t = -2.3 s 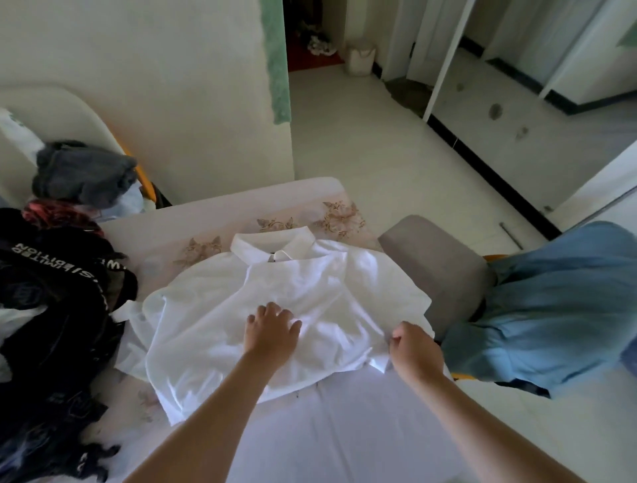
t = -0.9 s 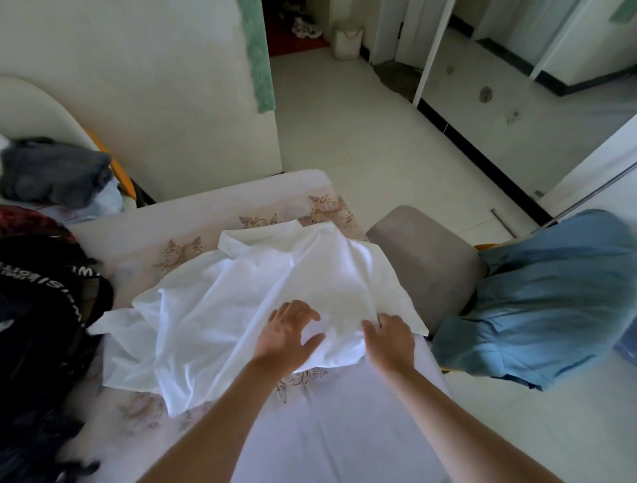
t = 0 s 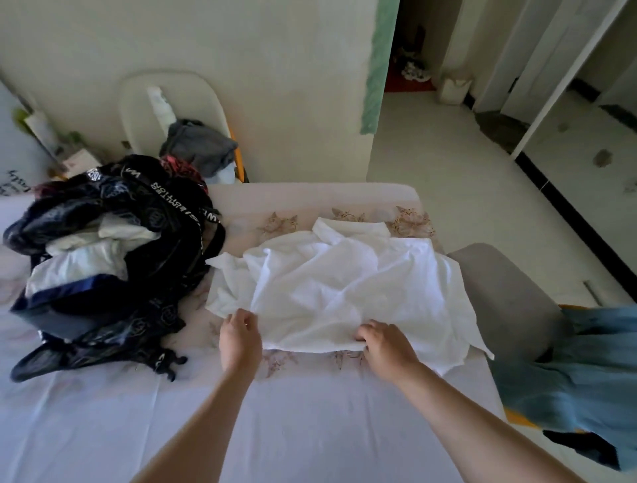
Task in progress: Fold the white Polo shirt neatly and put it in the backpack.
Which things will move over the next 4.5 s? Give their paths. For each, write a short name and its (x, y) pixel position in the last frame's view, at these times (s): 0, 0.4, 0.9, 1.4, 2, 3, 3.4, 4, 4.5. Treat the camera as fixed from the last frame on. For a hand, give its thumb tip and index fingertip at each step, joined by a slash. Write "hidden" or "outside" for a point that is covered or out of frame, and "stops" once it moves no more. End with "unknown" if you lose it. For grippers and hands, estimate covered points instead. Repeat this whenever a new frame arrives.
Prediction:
white polo shirt: (343, 294) (349, 300) (341, 299) stops
left hand: (250, 318)/(255, 321) (235, 315)/(239, 306) (266, 254)/(274, 251) (262, 286)/(269, 279) (243, 273)/(239, 287) (256, 240)/(271, 234) (273, 263)/(266, 263) (253, 267)/(254, 259) (222, 326)/(228, 336)
right hand: (370, 347)/(360, 341) (349, 322)/(355, 327) (329, 265)/(320, 249) (325, 293)/(324, 299) (319, 273)/(323, 266) (357, 258)/(353, 257) (385, 267)/(386, 265) (358, 275)/(359, 255) (320, 361)/(323, 330)

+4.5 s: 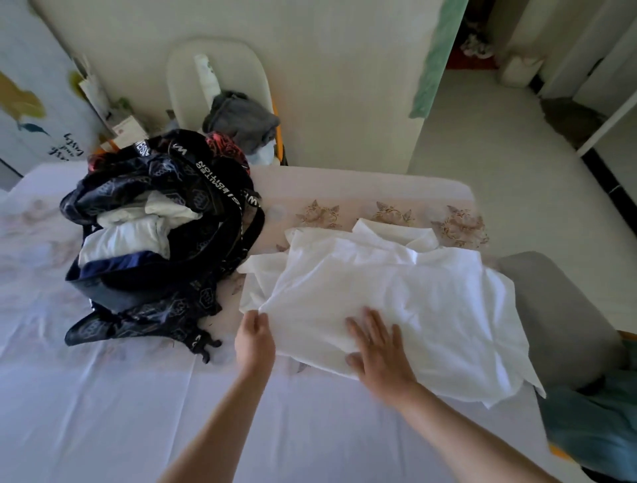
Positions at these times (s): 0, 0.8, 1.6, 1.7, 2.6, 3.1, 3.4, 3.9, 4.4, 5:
white polo shirt: (383, 309) (374, 320) (364, 311) (364, 314) (364, 307) (383, 307) (392, 309) (357, 311) (358, 310) (353, 299)
left hand: (259, 318)/(265, 330) (329, 350)/(317, 321) (294, 251)/(302, 232) (332, 262)/(341, 250) (491, 296)/(495, 292) (522, 330)/(558, 312) (493, 301)/(529, 307) (431, 300)/(428, 280) (384, 315)/(385, 286) (247, 309)/(234, 303)
right hand: (353, 365)/(358, 332) (430, 372)/(435, 356) (413, 262)/(417, 246) (403, 276)/(406, 252) (535, 352)/(549, 346) (549, 360)/(564, 377) (518, 338)/(536, 347) (455, 357)/(453, 322) (415, 334)/(416, 335) (255, 273)/(239, 256)

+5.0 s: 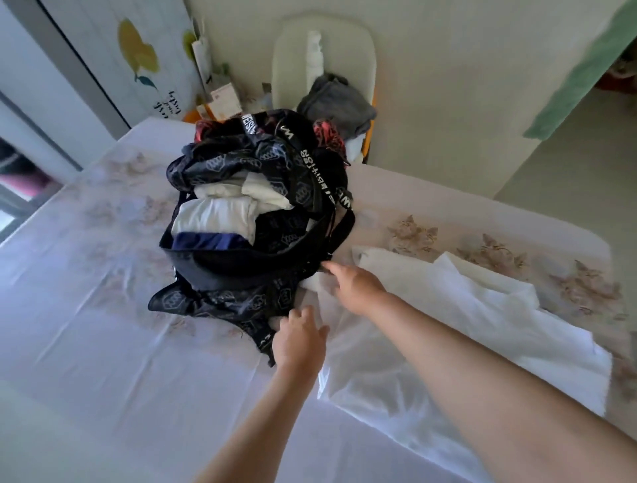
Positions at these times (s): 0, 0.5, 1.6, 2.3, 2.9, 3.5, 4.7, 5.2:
white polo shirt: (448, 349) (437, 362) (465, 376) (508, 394) (494, 387) (489, 384) (497, 397) (444, 413)
left hand: (324, 323)/(310, 312) (307, 341)/(307, 339) (349, 363)/(339, 342) (508, 456)/(478, 456) (459, 302)/(467, 288) (432, 268)/(446, 259) (445, 421)/(449, 391) (457, 418)/(473, 401)
right hand: (337, 285)/(323, 261) (347, 285)/(342, 284) (383, 305)/(347, 292) (529, 369)/(504, 359) (477, 334)/(467, 306) (473, 332)/(484, 307) (478, 477)/(471, 451) (505, 471)/(499, 434)

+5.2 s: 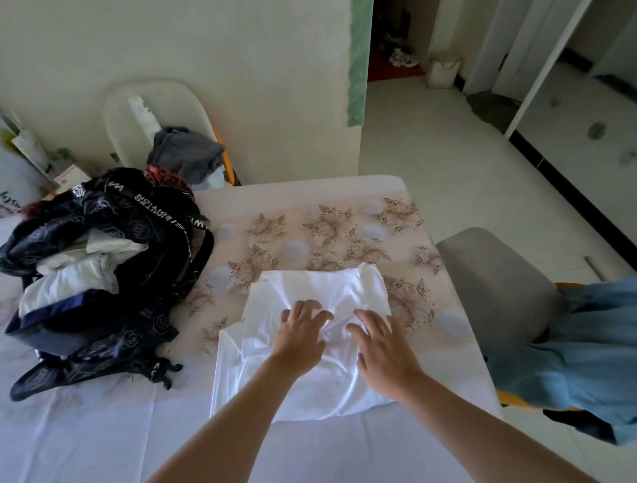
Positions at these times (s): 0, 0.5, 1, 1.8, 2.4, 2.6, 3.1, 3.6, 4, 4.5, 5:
white polo shirt: (314, 344) (317, 346) (314, 351) (313, 387) (308, 387) (306, 365) (306, 322) (304, 320) (304, 323) (309, 312) (306, 311)
left hand: (323, 342)/(330, 324) (300, 295)/(304, 271) (279, 284)/(288, 267) (302, 422)/(291, 417) (301, 397)/(271, 350) (296, 373)/(276, 324) (301, 347)/(301, 314) (317, 426)/(310, 352) (288, 344)/(281, 328) (312, 345)/(315, 314) (297, 341)/(312, 322)
right hand: (365, 359)/(356, 337) (334, 296)/(330, 270) (359, 280)/(346, 265) (371, 409)/(375, 407) (344, 418)/(332, 357) (340, 403)/(331, 343) (328, 361)/(326, 329) (346, 374)/(329, 360) (317, 365)/(325, 321) (338, 317)/(338, 295) (336, 336)/(341, 307)

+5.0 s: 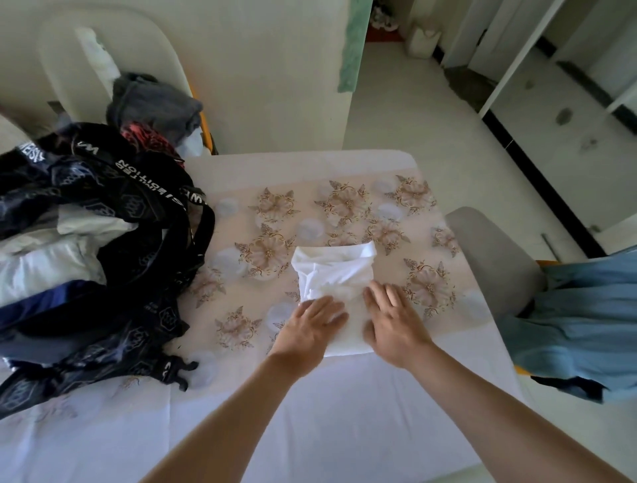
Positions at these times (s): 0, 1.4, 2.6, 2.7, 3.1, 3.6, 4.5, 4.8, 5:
white polo shirt: (336, 299) (343, 282) (66, 250) (11, 231) (26, 259) (80, 265) (100, 253) (83, 254) (81, 256)
black patterned backpack: (90, 259) (90, 259) (90, 259) (85, 266) (65, 270) (75, 267) (34, 262) stops
left hand: (329, 331)/(345, 310) (333, 278)/(298, 265) (69, 305)/(68, 279) (67, 316)/(88, 290) (31, 309)/(67, 304) (87, 269)/(92, 231) (106, 250)/(125, 227) (100, 267)/(98, 239) (88, 261)/(90, 238)
right hand: (372, 325)/(370, 293) (352, 279)/(345, 256) (105, 247)/(109, 213) (64, 233)/(70, 195) (72, 260)/(83, 234) (113, 267)/(132, 261) (137, 257)/(138, 270) (109, 266)/(105, 241) (106, 264)/(107, 245)

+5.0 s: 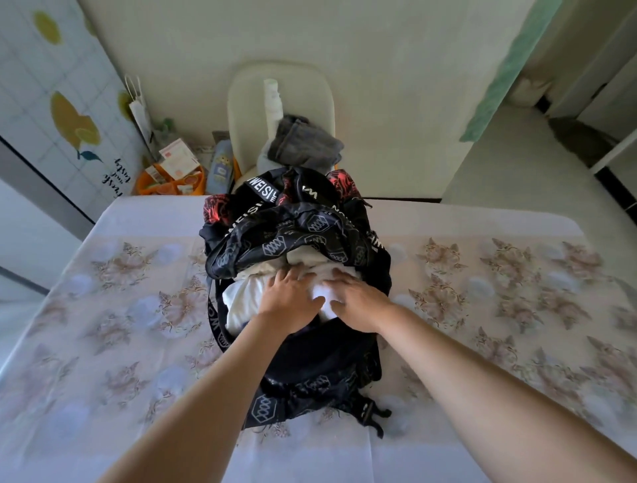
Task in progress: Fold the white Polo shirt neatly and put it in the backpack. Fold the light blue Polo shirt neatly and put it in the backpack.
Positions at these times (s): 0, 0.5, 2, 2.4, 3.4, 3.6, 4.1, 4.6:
left hand: (323, 295)/(316, 272) (541, 312)/(534, 299) outside outside outside outside outside (561, 221)/(566, 194)
right hand: (331, 299)/(324, 279) (577, 324)/(560, 319) outside outside outside outside outside outside

